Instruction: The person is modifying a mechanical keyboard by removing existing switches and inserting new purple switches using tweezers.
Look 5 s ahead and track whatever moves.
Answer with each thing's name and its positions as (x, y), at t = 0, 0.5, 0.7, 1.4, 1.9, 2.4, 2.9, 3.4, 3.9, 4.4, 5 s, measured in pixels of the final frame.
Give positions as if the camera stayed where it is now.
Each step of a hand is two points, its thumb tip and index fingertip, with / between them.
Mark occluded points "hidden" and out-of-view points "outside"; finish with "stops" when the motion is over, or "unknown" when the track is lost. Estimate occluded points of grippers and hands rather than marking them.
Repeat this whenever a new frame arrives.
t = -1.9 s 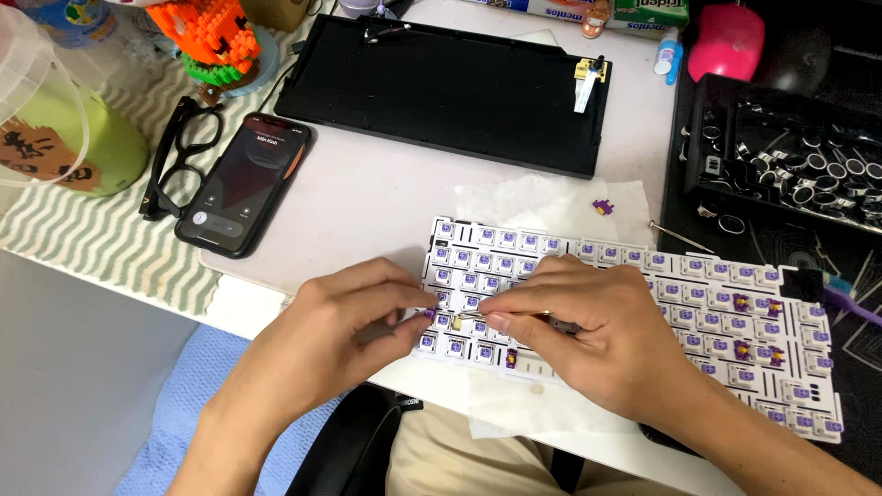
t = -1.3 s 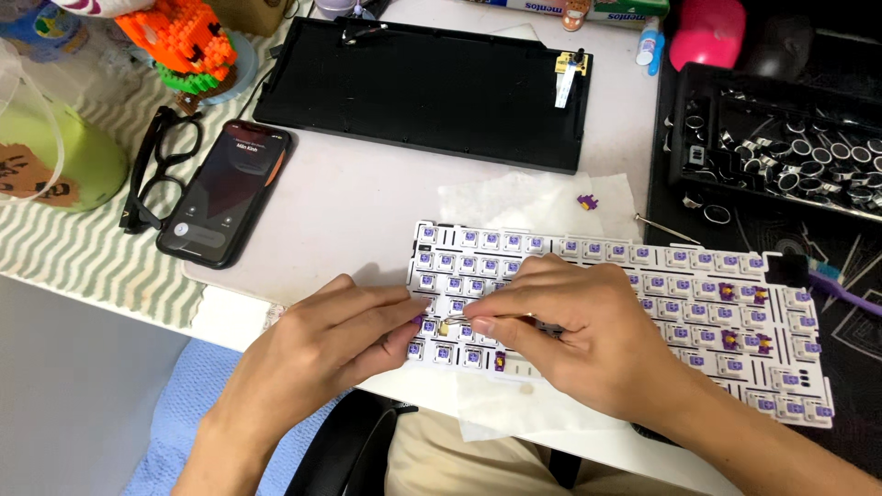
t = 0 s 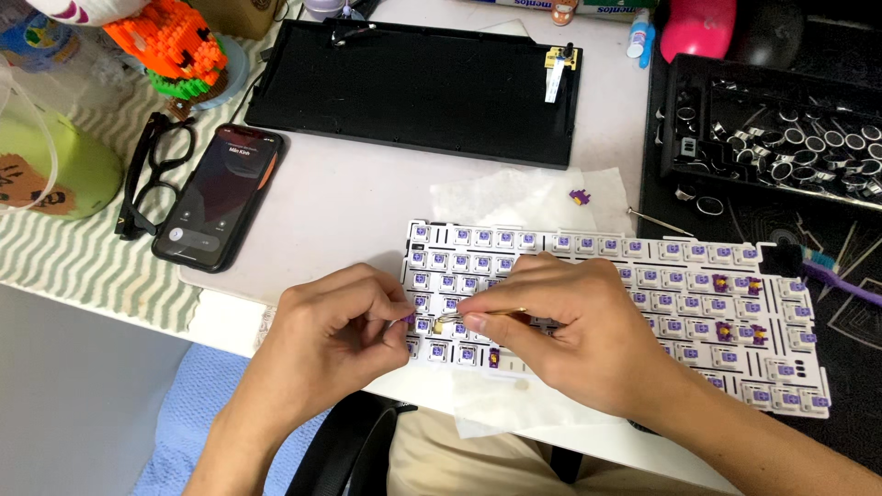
gold metal tweezers: (513, 313) (513, 314) (514, 314) (513, 312) (514, 313) (514, 312) (515, 312) (515, 313) (582, 260) (634, 161) (626, 177)
left hand: (397, 328)/(366, 343) (396, 327)/(386, 333) (397, 326)/(391, 332) (410, 332)/(412, 315) (404, 331)/(411, 318) (402, 331)/(406, 334) (406, 331)/(393, 348) (407, 337)/(396, 344) stops
right hand: (466, 320)/(458, 318) (466, 324)/(455, 315) (464, 323)/(453, 314) (465, 322)/(456, 315) (465, 322)/(454, 313) (466, 322)/(458, 316) (466, 321)/(455, 312) (464, 323)/(457, 314) (520, 275)/(503, 258) (632, 170)/(626, 159) (589, 201)/(569, 187)

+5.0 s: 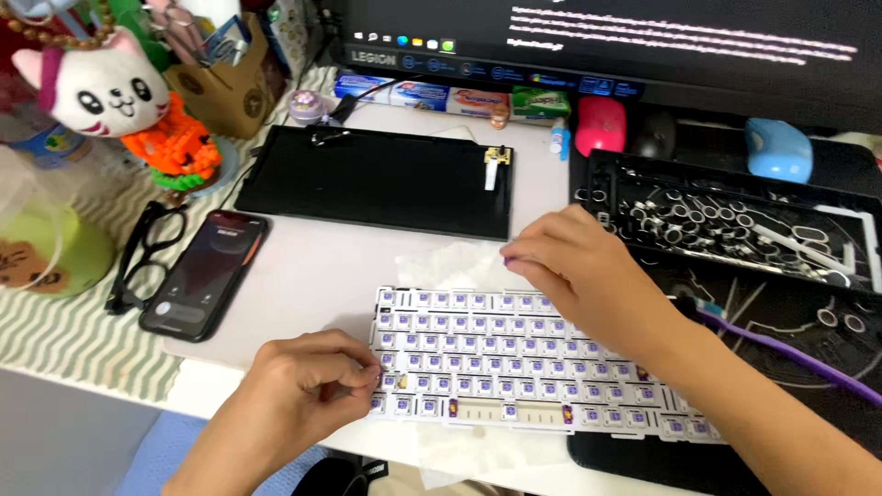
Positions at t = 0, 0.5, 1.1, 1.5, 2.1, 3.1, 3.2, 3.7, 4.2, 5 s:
purple and yellow stabilizer housing: (509, 258) (469, 358) (442, 359) (419, 379) hidden hidden hidden hidden hidden (391, 386)
left hand: (368, 393)/(365, 400) (372, 390)/(357, 404) (364, 391)/(357, 401) (367, 389)/(353, 403) (360, 392)/(341, 407) (362, 394)/(343, 405) (362, 396)/(345, 403) (364, 394)/(345, 408) (355, 403)/(351, 412) (363, 395)/(367, 382)
right hand: (518, 270)/(503, 259) (478, 359)/(458, 353) (450, 367)/(433, 351) (428, 387)/(417, 365) (405, 381)/(396, 379) (400, 395)/(425, 406) (399, 396)/(416, 401) (400, 390)/(404, 384) (407, 397)/(393, 386) (399, 392)/(385, 370)

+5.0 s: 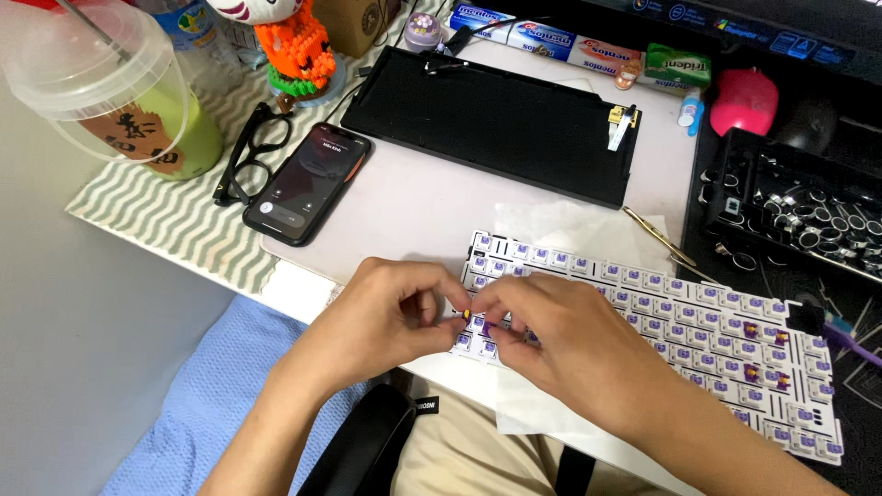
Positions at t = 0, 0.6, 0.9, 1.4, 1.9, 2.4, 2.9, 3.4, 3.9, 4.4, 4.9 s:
right hand: (490, 338)/(481, 313) (499, 339)/(486, 328) (500, 350)/(486, 333) (497, 340)/(498, 306) (502, 342)/(498, 316) (499, 331)/(486, 318) (496, 333)/(481, 321) (501, 332)/(493, 330) (492, 333)/(486, 319) (492, 335)/(481, 336) (489, 344)/(487, 330)

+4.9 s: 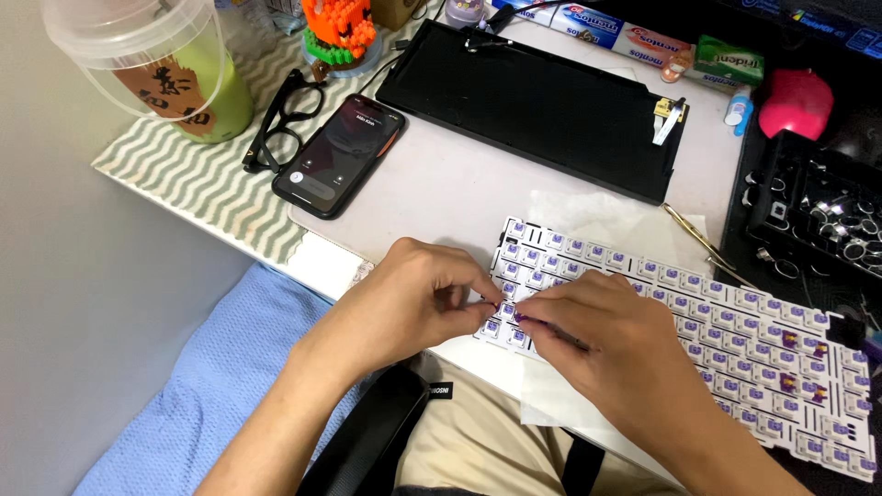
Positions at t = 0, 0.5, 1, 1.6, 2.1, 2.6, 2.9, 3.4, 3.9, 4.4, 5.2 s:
purple and yellow stabilizer housing: (518, 316) (518, 312) (523, 304) (519, 309) (533, 306) (578, 315) (591, 320) (575, 306) (561, 296) (549, 307) (582, 285)
right hand: (520, 331)/(520, 316) (523, 326)/(522, 309) (533, 315)/(520, 304) (523, 323)/(526, 312) (537, 315)/(536, 307) (588, 319)/(559, 309) (588, 311)/(591, 337) (580, 297)/(564, 314) (580, 300)/(562, 284) (563, 324)/(533, 297) (599, 295)/(568, 268)

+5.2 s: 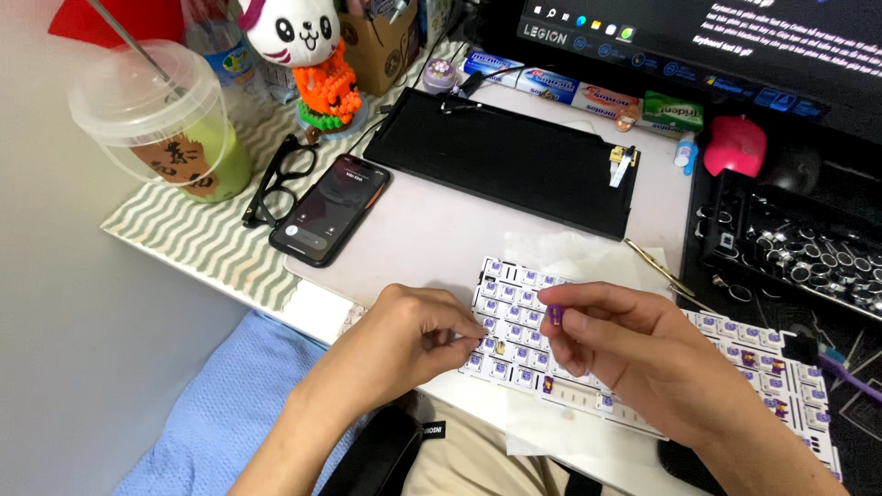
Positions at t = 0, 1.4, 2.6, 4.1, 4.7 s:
purple and yellow stabilizer housing: (555, 316) (558, 346) (537, 337) (510, 346) (514, 344)
left hand: (477, 348)/(483, 343) (480, 350)/(490, 342) (478, 348)/(487, 343) (478, 345)/(497, 283) (477, 345)/(496, 282)
right hand: (570, 324)/(542, 301) (572, 350)/(558, 343) (545, 345)/(526, 331) (524, 359)/(509, 346) (521, 356)/(510, 348)

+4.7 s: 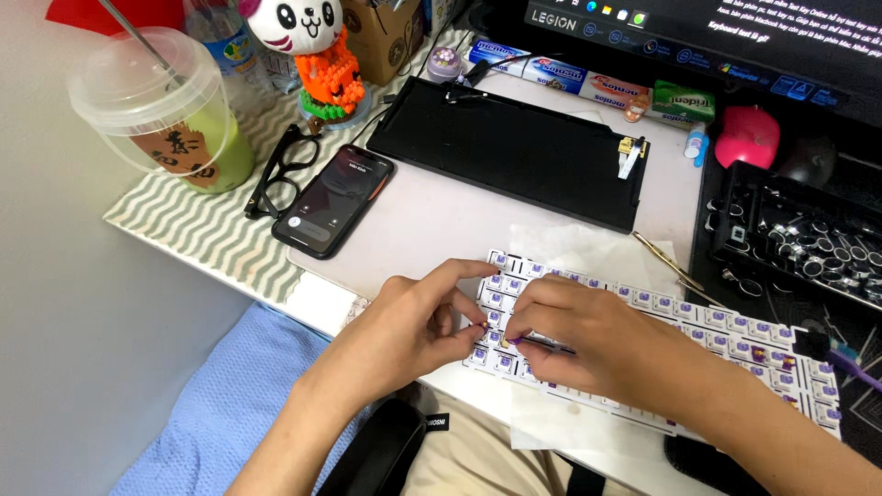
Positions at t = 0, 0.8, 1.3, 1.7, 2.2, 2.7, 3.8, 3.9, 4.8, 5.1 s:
purple and yellow stabilizer housing: (515, 339) (521, 324) (552, 277) (564, 280) (562, 288) (537, 329) (561, 324) (558, 318) (501, 338) (514, 337)
left hand: (477, 339)/(497, 276) (478, 340)/(497, 278) (478, 337)/(496, 280) (477, 337)/(498, 283) (478, 338)/(498, 285) (480, 337)/(497, 287) (478, 339)/(497, 299) (479, 338)/(498, 297) (474, 340)/(498, 281) (471, 341)/(499, 279)
right hand: (522, 351)/(511, 343) (533, 326)/(513, 326) (558, 279)/(542, 289) (566, 280)/(551, 291) (565, 284)/(553, 296) (550, 335)/(539, 319) (569, 331)/(572, 336) (566, 329)/(569, 329) (524, 349)/(506, 348) (519, 351)/(505, 343)

